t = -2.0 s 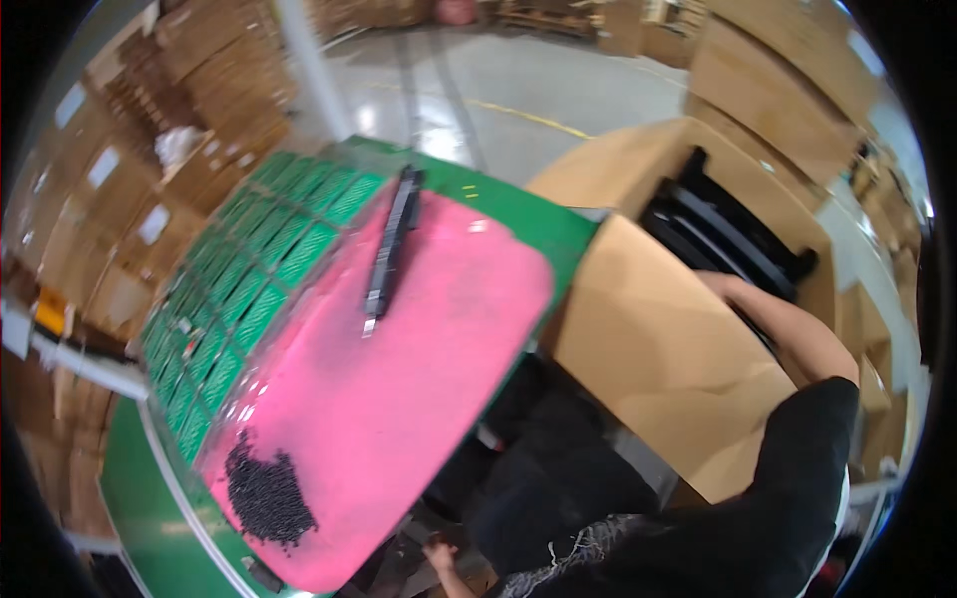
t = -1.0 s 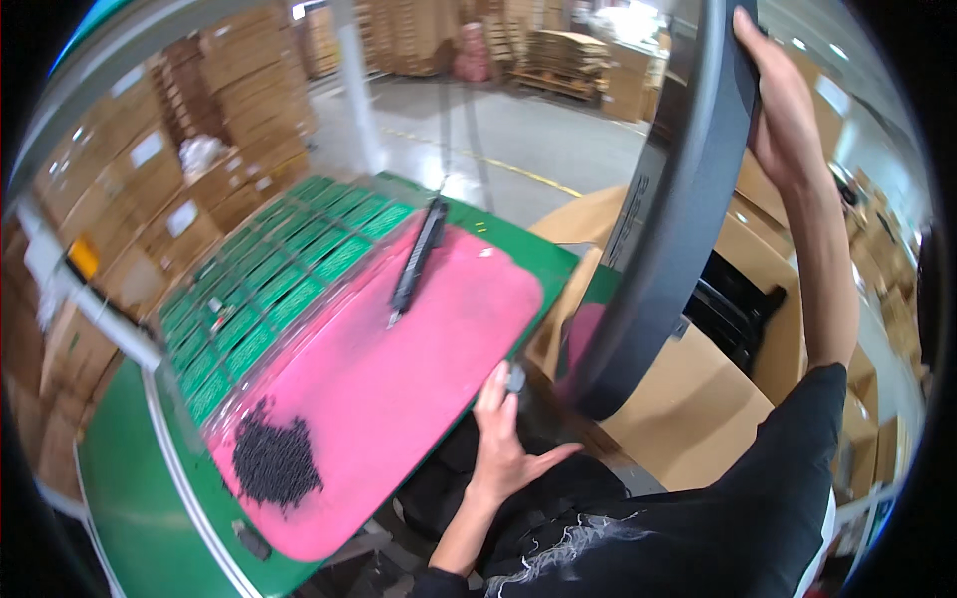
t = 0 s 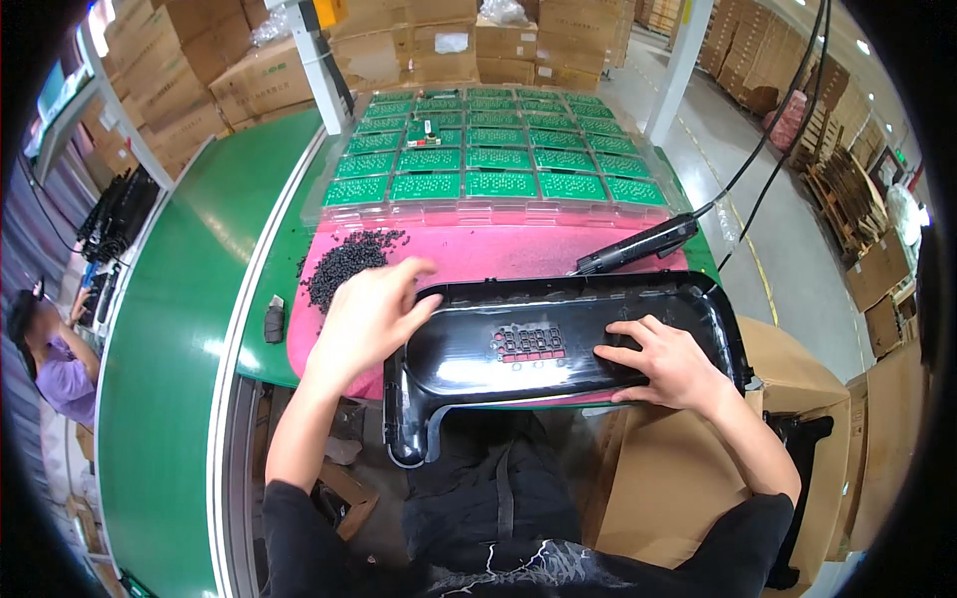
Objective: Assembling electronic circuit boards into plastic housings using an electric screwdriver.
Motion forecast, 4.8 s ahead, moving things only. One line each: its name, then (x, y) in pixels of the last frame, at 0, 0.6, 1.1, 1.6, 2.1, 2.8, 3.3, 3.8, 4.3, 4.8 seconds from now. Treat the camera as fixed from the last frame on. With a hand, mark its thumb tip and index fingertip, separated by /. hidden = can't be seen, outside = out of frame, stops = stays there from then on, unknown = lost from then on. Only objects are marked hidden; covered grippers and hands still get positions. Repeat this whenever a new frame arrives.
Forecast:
black plastic housing: (556, 344) (544, 363) (525, 362) stops
green circuit board: (432, 138) (432, 138) (432, 169) (433, 211) (435, 270) (512, 334) (513, 341) (518, 332) stops
left hand: (435, 306)/(428, 276) (481, 301)/(472, 288) (476, 291)/(469, 279) (448, 233)/(465, 213) (418, 244)/(454, 247) (474, 377)/(508, 303) (465, 391)/(492, 328) (470, 379)/(491, 313) stops
right hand: (621, 400)/(604, 351) (462, 168)/(462, 153) (419, 138)/(422, 135) unknown

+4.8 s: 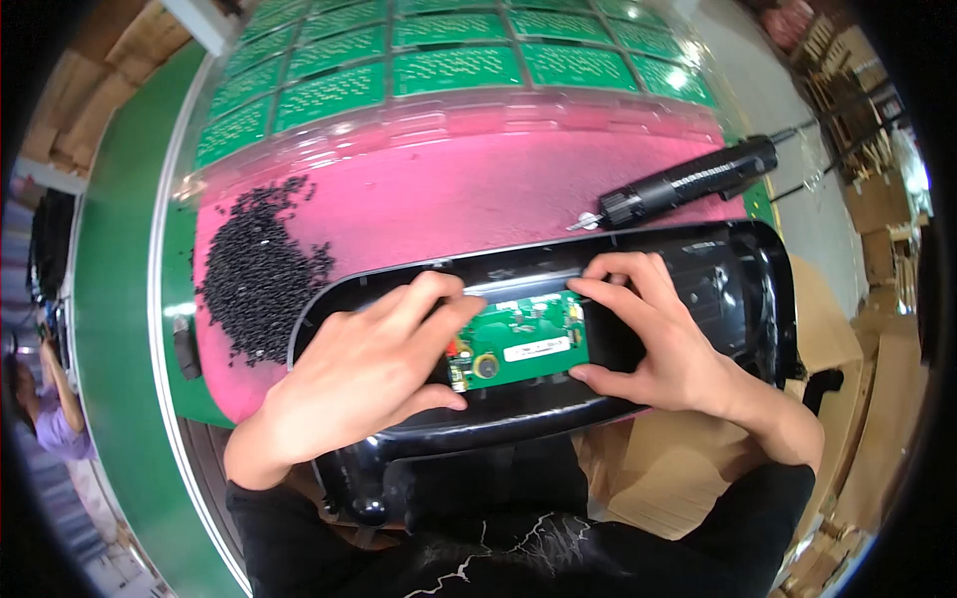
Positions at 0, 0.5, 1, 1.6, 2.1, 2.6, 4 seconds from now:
black electric screwdriver: (688, 182) (688, 182) (685, 120) (751, 185) (770, 349) (736, 363) (724, 389)
left hand: (455, 406)/(474, 306) (329, 242)/(325, 208) (332, 254)/(333, 236) (329, 225)/(319, 218) (452, 348)/(460, 337) (469, 358)/(474, 342) (476, 357)/(481, 339)
right hand: (589, 371)/(579, 284) (760, 177)/(765, 130) (663, 93)/(690, 47) (875, 141)/(779, 44) unknown

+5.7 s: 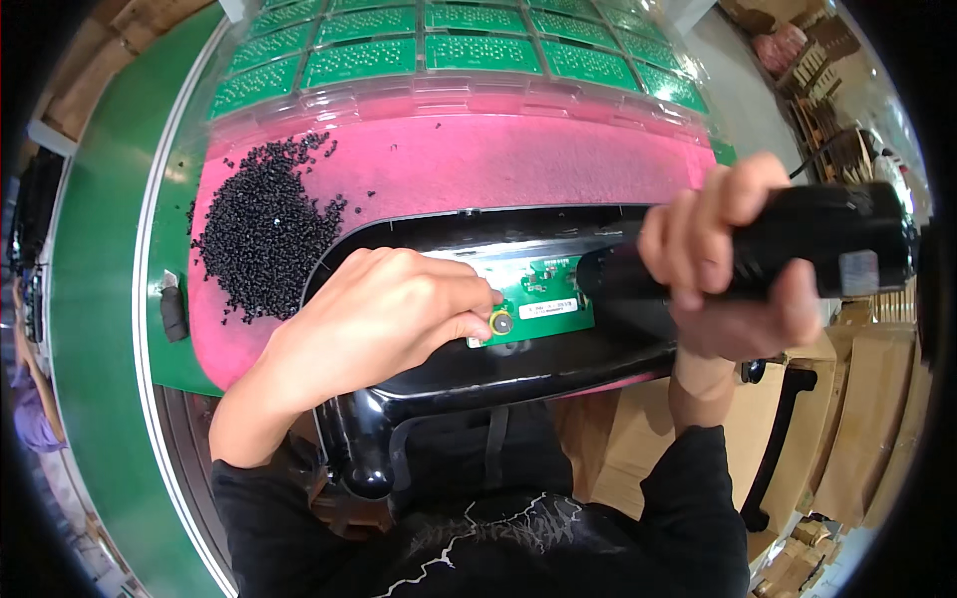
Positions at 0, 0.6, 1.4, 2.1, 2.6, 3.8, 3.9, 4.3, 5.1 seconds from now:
black electric screwdriver: (748, 247) (715, 280) (688, 272) (669, 273) (624, 229) (679, 314) (672, 323) (606, 379) (697, 377)
small black screws: hidden (494, 288) (496, 259) hidden hidden hidden hidden hidden hidden
left hand: (485, 339)/(466, 318) (498, 306)/(490, 280) (481, 275)/(489, 248) (466, 221)/(449, 222) (466, 257)/(466, 240) (489, 307)/(477, 287) (490, 282)/(467, 272) (477, 247)/(454, 257) (481, 321)/(469, 298)
right hand: (823, 281)/(740, 199) (842, 341)/(811, 239) (819, 344)/(795, 238) (700, 320)/(673, 194) (507, 290)/(534, 176) (738, 377)/(708, 254) (688, 410)/(674, 276) (579, 489)/(603, 340) (703, 468)/(704, 342)

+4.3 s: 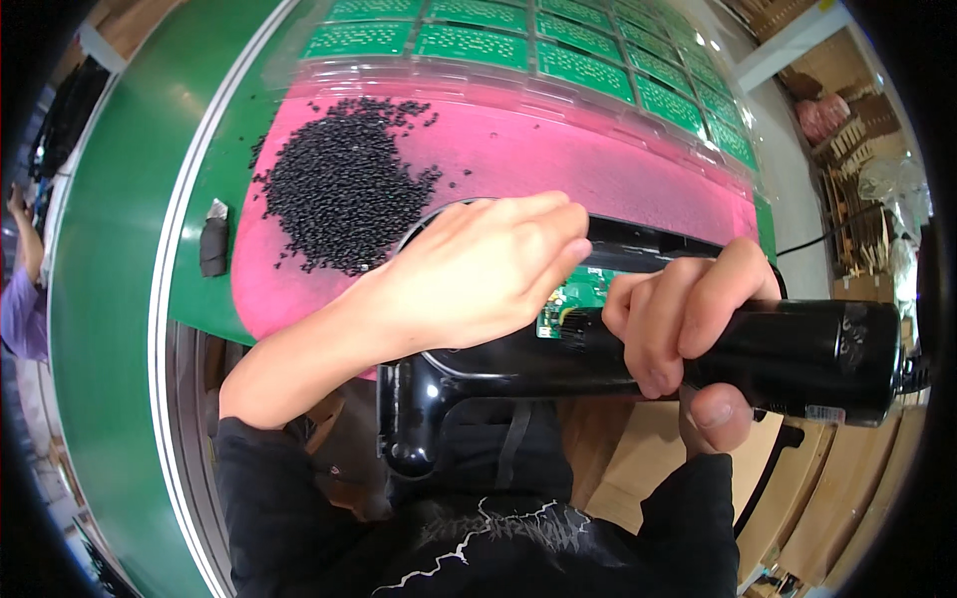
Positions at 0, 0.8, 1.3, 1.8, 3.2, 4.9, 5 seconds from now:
black plastic housing: (568, 344) (568, 344) (568, 344) (568, 344) (604, 296) (89, 366) (89, 366)
black plastic housing: hidden hidden hidden hidden (744, 517) (855, 406) (802, 365)
green circuit board: (583, 302) (583, 302) (583, 302) (583, 302) (555, 286) (95, 380) (95, 380)
black electric screwdriver: (733, 351) (736, 350) (762, 363) (793, 336) (719, 159) (727, 199) (727, 199)
left hand: (576, 245)/(548, 250) (555, 315)/(547, 292) (575, 346)/(576, 316) (522, 351)/(587, 267) (495, 217)/(490, 193) (371, 468)/(273, 253) (542, 484)/(481, 366)
right hand: (715, 436)/(721, 327) (781, 431)/(781, 340) (854, 412)/(850, 340) (812, 345)/(804, 290) (774, 169)/(763, 160) (838, 468)/(837, 464) (827, 408)/(822, 403)

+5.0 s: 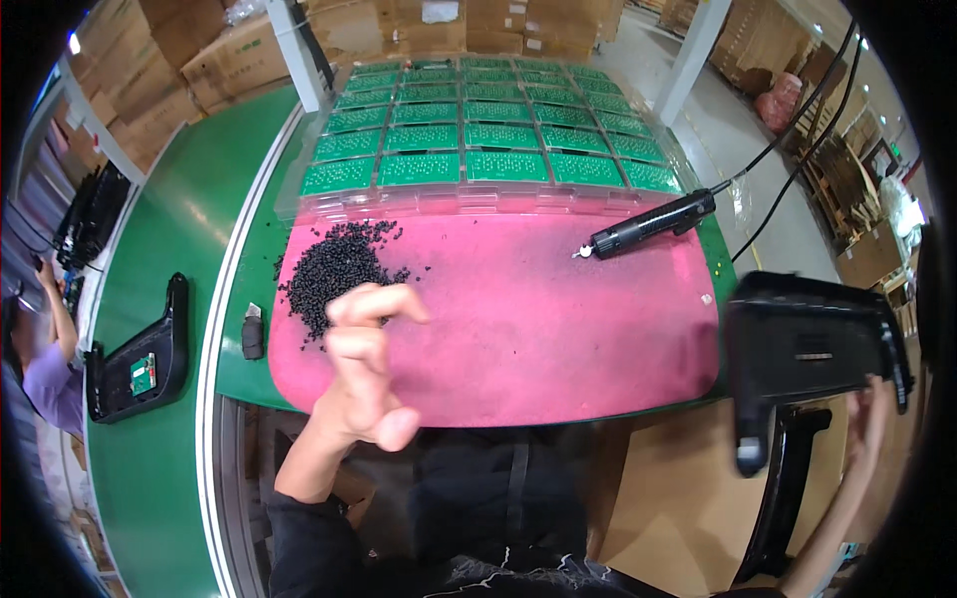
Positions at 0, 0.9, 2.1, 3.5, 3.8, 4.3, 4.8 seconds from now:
black plastic housing: (810, 344) (541, 344) (521, 356) stops
green circuit board: (583, 170) (588, 176) (541, 330) (509, 356) (512, 350) (510, 337) (502, 330)
black electric screwdriver: (650, 224) (650, 224) (650, 224) (650, 224) (650, 224) (650, 224) (639, 207)
left hand: (421, 428)/(373, 349) (463, 303)/(476, 280) (468, 325)/(486, 257) (451, 366)/(458, 308) (452, 366)/(459, 309) (458, 360)/(455, 300) (394, 280)/(402, 263)
right hand: (853, 371)/(847, 370) (590, 181)/(578, 154) (576, 302)/(575, 272) (564, 356)/(550, 297) (565, 355)/(551, 296) (579, 344)/(563, 268) (669, 183)/(682, 154)

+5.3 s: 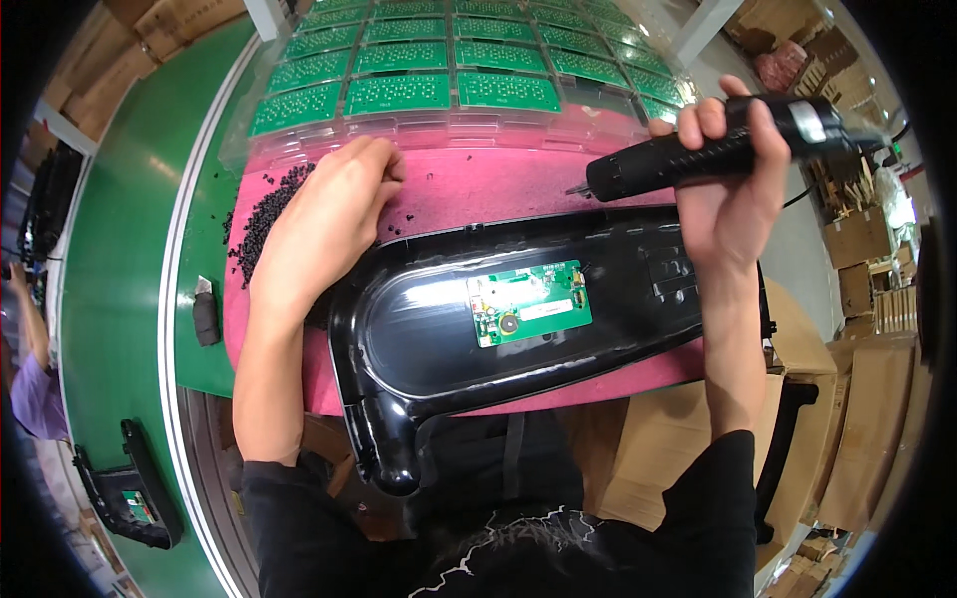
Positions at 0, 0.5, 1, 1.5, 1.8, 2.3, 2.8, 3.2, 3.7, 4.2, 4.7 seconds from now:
black electric screwdriver: (710, 149) (715, 244) (711, 265) (726, 247) (722, 231) (701, 200) (709, 290) (699, 308) (724, 276) (725, 279) (727, 294)
small black screws: hidden (510, 236) (513, 247) hidden hidden hidden (525, 288) (527, 297) hidden hidden hidden
left hand: (385, 194)/(388, 174) (501, 247)/(504, 223) (508, 253)/(512, 234) (481, 278)/(503, 265) (466, 303)/(504, 292) (463, 312)/(493, 298) (513, 298)/(524, 273) (517, 302)/(527, 273) (504, 273)/(530, 232) (501, 263)/(517, 242) (507, 280)/(519, 255)
right hand: (758, 109)/(715, 79) (834, 249)/(805, 197) (838, 298)/(816, 230) (790, 241)/(742, 183) (755, 221)/(708, 171) (679, 189)/(643, 160) (814, 313)/(791, 243) (804, 353)/(791, 274) (769, 308)/(734, 223) (733, 321)/(707, 238) (749, 352)/(728, 257)

